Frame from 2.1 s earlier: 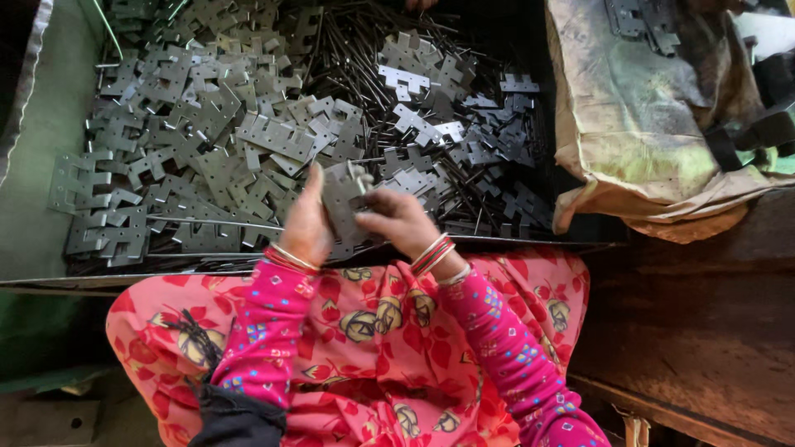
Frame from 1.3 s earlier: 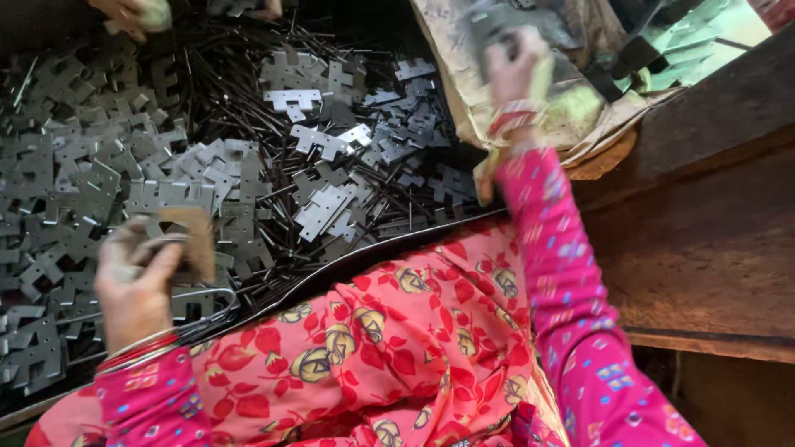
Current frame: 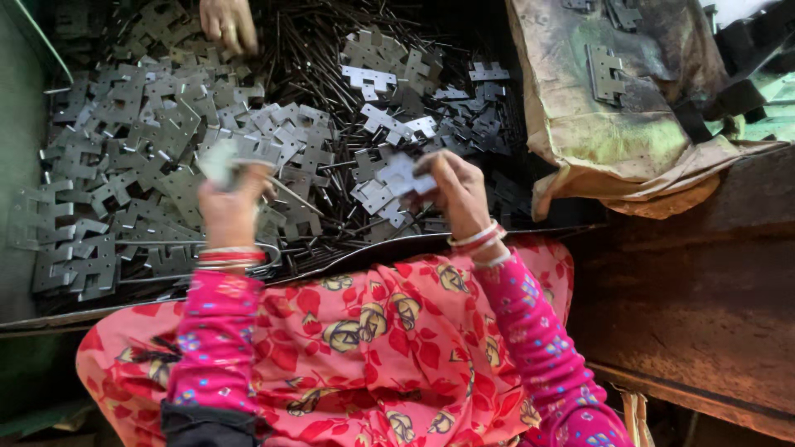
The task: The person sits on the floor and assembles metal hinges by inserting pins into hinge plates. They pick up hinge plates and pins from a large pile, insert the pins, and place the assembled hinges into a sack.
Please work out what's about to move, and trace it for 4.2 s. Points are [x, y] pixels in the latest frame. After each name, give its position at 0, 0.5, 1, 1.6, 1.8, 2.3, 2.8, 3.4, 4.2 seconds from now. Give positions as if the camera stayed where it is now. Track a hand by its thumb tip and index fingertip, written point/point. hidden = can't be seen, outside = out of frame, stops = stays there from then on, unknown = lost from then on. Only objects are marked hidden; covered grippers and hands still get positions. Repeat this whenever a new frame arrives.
metal hinge: [226, 161] [292, 205] [341, 200] [622, 69] [634, 60] [634, 60] [634, 60] [634, 60] hidden
metal hinge: hidden hidden hidden [236, 151] [309, 174] [233, 164] [328, 164] [318, 198] [364, 198]
metal hinge plate: hidden hidden hidden hidden hidden hidden [397, 188] [362, 157] hidden
left hand: [265, 168]/[267, 167] [271, 193]/[311, 191] [298, 165]/[287, 163] [219, 140]/[221, 145] [282, 180]/[279, 182] [232, 157]/[243, 152] [330, 170]/[324, 165] [300, 171]/[328, 172] [265, 165]/[255, 157]
right hand: [427, 162]/[418, 162] [305, 238]/[311, 214] [364, 214]/[359, 197] [613, 73]/[641, 65] [561, 93]/[576, 81] [388, 189]/[417, 172] [391, 187]/[405, 183] [354, 171]/[363, 161] [374, 206]/[374, 196]

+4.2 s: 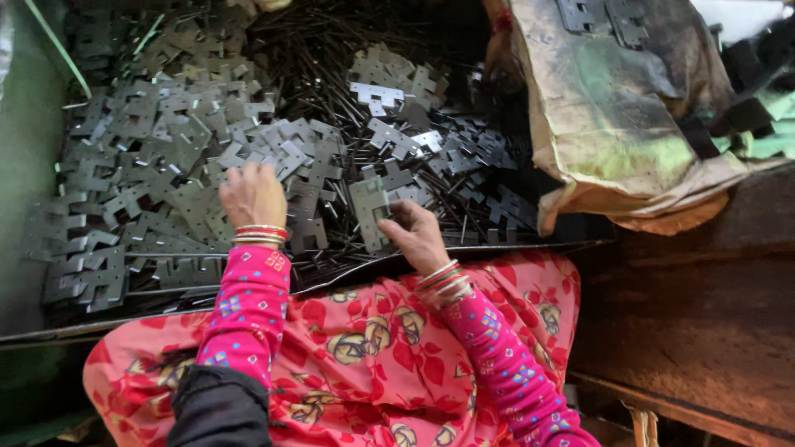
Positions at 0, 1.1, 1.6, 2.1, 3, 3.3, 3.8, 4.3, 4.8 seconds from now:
metal hinge: [371, 212] [631, 85] [631, 85] hidden hidden hidden hidden hidden hidden
metal hinge: hidden [263, 178] [306, 189] [323, 203] [274, 206] [291, 200] [333, 217] [375, 191] [627, 96]
metal hinge plate: hidden hidden [404, 182] [438, 184] [348, 187] hidden hidden hidden hidden
left hand: [275, 179]/[265, 172] [240, 174]/[244, 165] [305, 198]/[312, 194] [332, 226]/[326, 218] [280, 195]/[294, 188] [260, 182]/[295, 179] [304, 181]/[314, 191] [283, 187]/[253, 167] [316, 198]/[308, 152]
right hand: [382, 220]/[382, 209] [475, 146]/[482, 144] [400, 178]/[413, 163] [447, 194]/[453, 191] [361, 196]/[362, 194] [312, 229]/[318, 215] [350, 218]/[348, 209] [380, 201]/[382, 191] [626, 92]/[650, 93]

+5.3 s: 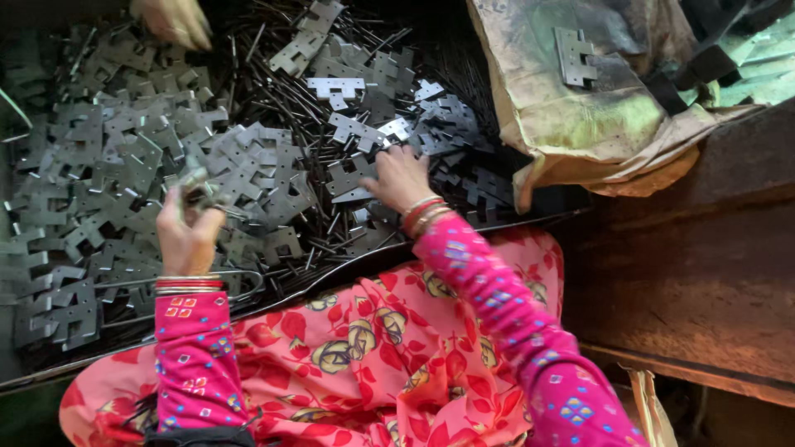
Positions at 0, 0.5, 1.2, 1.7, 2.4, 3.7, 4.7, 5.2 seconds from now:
metal hinge: [194, 189] [255, 197] [293, 172] [314, 223] [503, 77] hidden hidden hidden
metal hinge: hidden hidden hidden hidden hidden [302, 226] [284, 226] [302, 228]
metal hinge plate: hidden [389, 168] [440, 173] hidden hidden hidden hidden hidden
metal hinge plate: hidden hidden hidden hidden hidden [409, 147] [324, 179] hidden
left hand: [219, 207]/[205, 173] [252, 197]/[269, 190] [316, 177]/[317, 177] [284, 193]/[321, 193] [305, 210]/[278, 178] [314, 237]/[310, 219] [278, 206]/[300, 198] [272, 196]/[308, 192]
right hand: [362, 184]/[381, 165] [411, 147]/[417, 144] [443, 168]/[446, 162] [307, 203]/[328, 190] [516, 91]/[522, 82] [409, 161]/[416, 156] [325, 197]/[332, 182] [316, 230]/[313, 223]

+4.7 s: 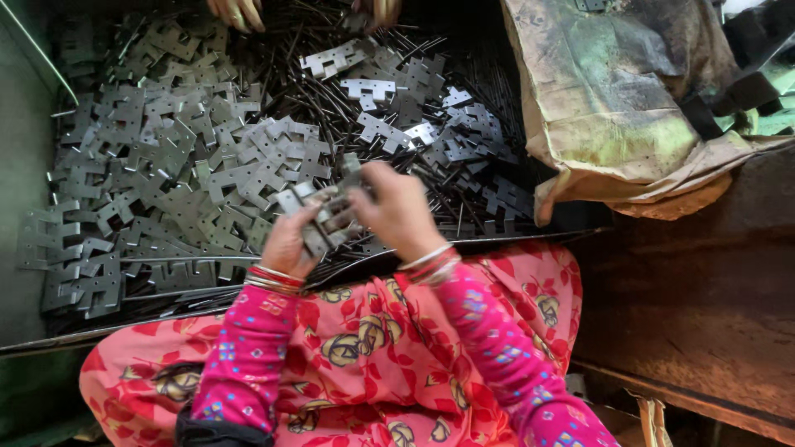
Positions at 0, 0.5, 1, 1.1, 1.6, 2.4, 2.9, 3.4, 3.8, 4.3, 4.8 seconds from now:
metal hinge: [311, 219] [328, 222] [444, 122] [535, 76] [610, 77] [610, 77] hidden hidden hidden hidden hidden
metal hinge: hidden hidden hidden hidden [273, 230] [349, 224] [233, 212] [291, 227] [319, 215] [290, 221] [307, 227]
metal hinge plate: hidden hidden hidden hidden hidden [427, 157] [407, 195] [408, 187] [408, 201] [358, 191] hidden
left hand: [306, 199]/[327, 193] [301, 189]/[335, 188] [288, 246]/[256, 221] [293, 245]/[269, 224] [248, 204]/[261, 206] [344, 237]/[340, 230] [248, 191]/[255, 189] [304, 226]/[299, 218] [325, 225]/[318, 214] [292, 203]/[312, 196] [286, 196]/[324, 196]
right hand: [353, 194]/[360, 180] [340, 226]/[337, 219] [461, 136]/[468, 131] [541, 85]/[548, 82] [525, 108]/[539, 101] [456, 160]/[437, 156] [424, 176]/[432, 158] [401, 183]/[402, 168] [406, 207]/[412, 179] [356, 197]/[358, 169] [328, 232]/[327, 215]

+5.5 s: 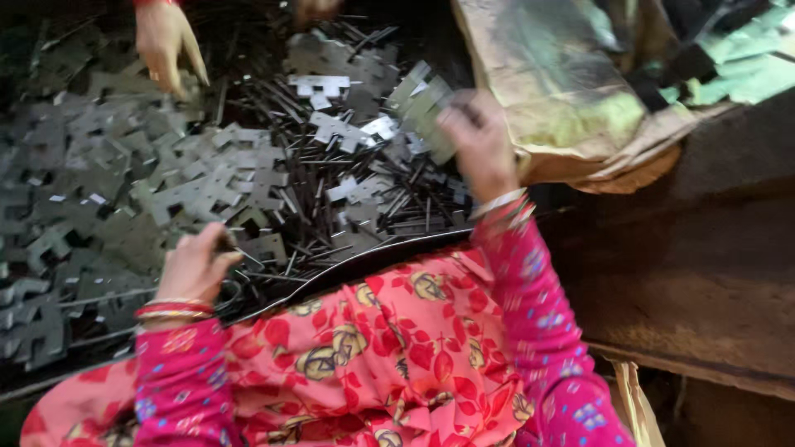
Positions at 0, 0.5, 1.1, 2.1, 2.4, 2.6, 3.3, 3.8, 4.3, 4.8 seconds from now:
metal hinge: [425, 109] [567, 65] [561, 53] stops
metal hinge: hidden [181, 241] [275, 234] [270, 230] [273, 240] [296, 236] [535, 100] [625, 70] [600, 67] [600, 67]
metal hinge: hidden hidden hidden hidden hidden hidden hidden [269, 220] [213, 210] [281, 244]
metal hinge plate: hidden hidden [375, 197] [305, 185] hidden hidden hidden hidden hidden hidden
left hand: [237, 254]/[224, 237] [180, 205]/[191, 214] [287, 242]/[280, 230] [252, 209]/[276, 206] [237, 210]/[274, 203] [254, 205]/[296, 207] [276, 253]/[262, 229] [295, 234]/[284, 221] [222, 230]/[228, 202] [297, 263]/[279, 252]
right hand: [450, 124]/[453, 115] [547, 66]/[583, 55] [370, 208]/[389, 193] [316, 218]/[317, 195] [292, 246]/[296, 226] [305, 234]/[299, 224] [524, 102]/[531, 90] [614, 74]/[656, 59] [357, 243]/[347, 224] [351, 232]/[341, 207]

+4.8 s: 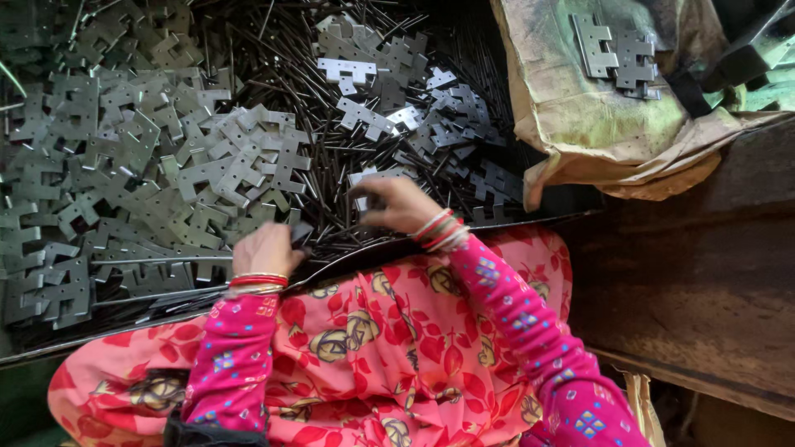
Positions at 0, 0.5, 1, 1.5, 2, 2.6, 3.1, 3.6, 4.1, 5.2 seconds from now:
metal hinge: [293, 228] [221, 202] [285, 216] [318, 219] [348, 199] [527, 97] [604, 54] [604, 54] hidden hidden
metal hinge: hidden hidden hidden hidden [250, 161] [196, 171] [234, 189] [316, 190] [175, 188] [356, 190]
metal hinge plate: [370, 192] [385, 186] hidden hidden hidden hidden hidden hidden hidden hidden
metal hinge plate: hidden hidden hidden hidden hidden hidden hidden [365, 180] [406, 177] hidden
left hand: [309, 248]/[291, 236] [242, 191]/[250, 193] [260, 193]/[300, 191] [303, 197]/[326, 198] [261, 180]/[230, 165] [185, 165]/[198, 160] [242, 169]/[253, 177] [328, 200]/[305, 199] [200, 167]/[205, 170] [280, 159]/[268, 155]
right hand: [364, 220]/[356, 194] [391, 178]/[393, 172] [325, 234]/[323, 225] [337, 223]/[332, 212] [360, 208]/[361, 193] [547, 105]/[553, 92] [515, 86]/[539, 71] [370, 185]/[379, 173] [421, 171]/[428, 168] [366, 201]/[367, 190]

